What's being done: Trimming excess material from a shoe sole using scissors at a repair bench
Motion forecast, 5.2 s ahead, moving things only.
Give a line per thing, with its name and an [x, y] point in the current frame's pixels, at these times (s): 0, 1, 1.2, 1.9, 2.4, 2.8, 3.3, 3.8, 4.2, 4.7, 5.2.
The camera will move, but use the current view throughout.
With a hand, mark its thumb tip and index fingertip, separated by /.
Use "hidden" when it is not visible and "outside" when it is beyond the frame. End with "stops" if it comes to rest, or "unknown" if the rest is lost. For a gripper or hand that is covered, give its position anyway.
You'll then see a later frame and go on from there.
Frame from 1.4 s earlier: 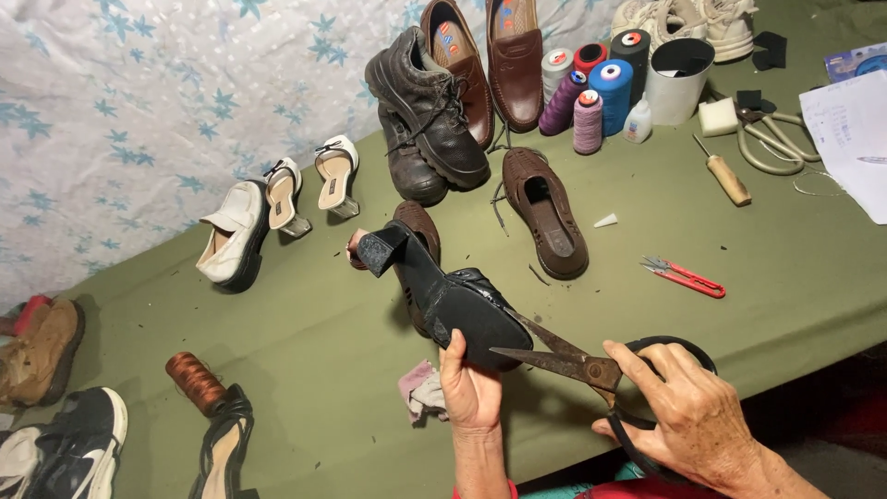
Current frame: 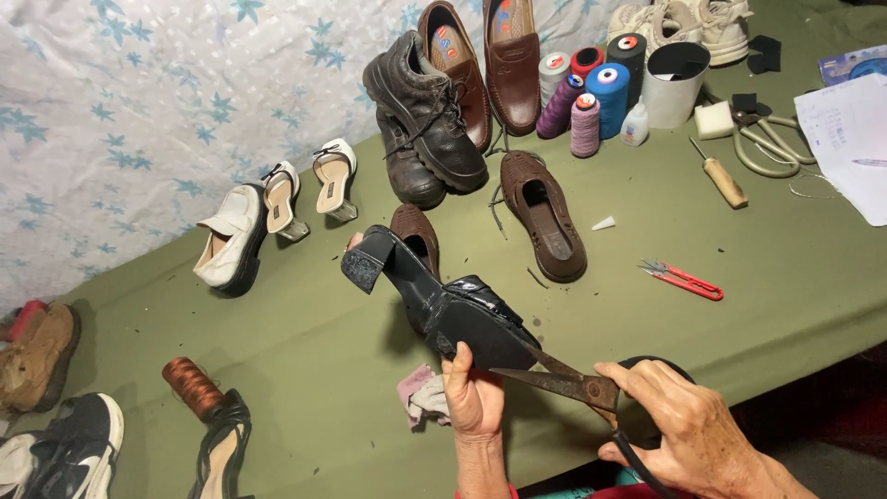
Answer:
right hand: [594, 450]/[600, 369] [593, 465]/[575, 388] [596, 464]/[570, 392] [575, 456]/[577, 387] [575, 448]/[583, 383] [577, 445]/[580, 386] [595, 444]/[596, 374] [586, 429]/[608, 359] [583, 434]/[603, 364] [592, 439]/[605, 375] [598, 446]/[604, 376]

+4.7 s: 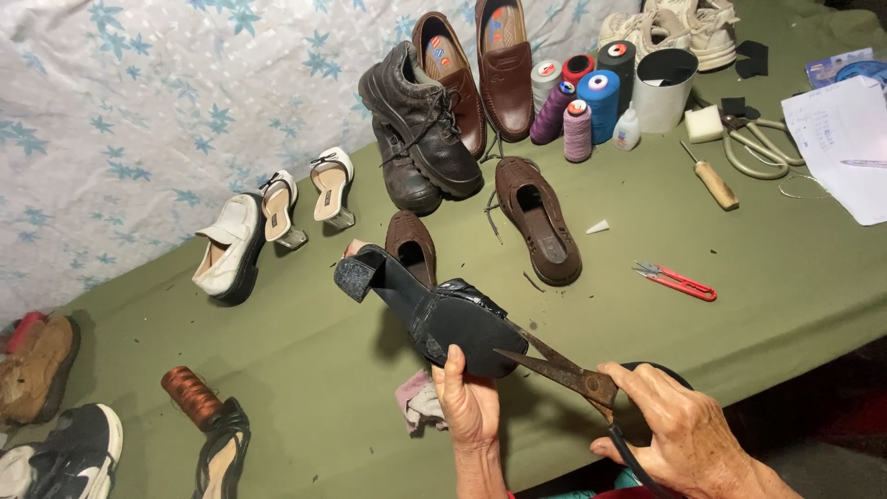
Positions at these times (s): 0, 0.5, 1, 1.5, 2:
black block-heel sandal: [434, 313] [431, 313] [429, 314] [451, 312] [480, 312]
large rusty black-handled scissors: [596, 387] [598, 387] [602, 395] [609, 366] [616, 346]
left hand: [453, 348]/[443, 323] [452, 350]/[442, 324] [449, 353]/[439, 326] [476, 360]/[463, 332] [507, 362]/[492, 331]
right hand: [590, 439]/[602, 375] [596, 446]/[601, 376] [603, 459]/[594, 387] [610, 423]/[608, 358] [615, 393]/[617, 340]

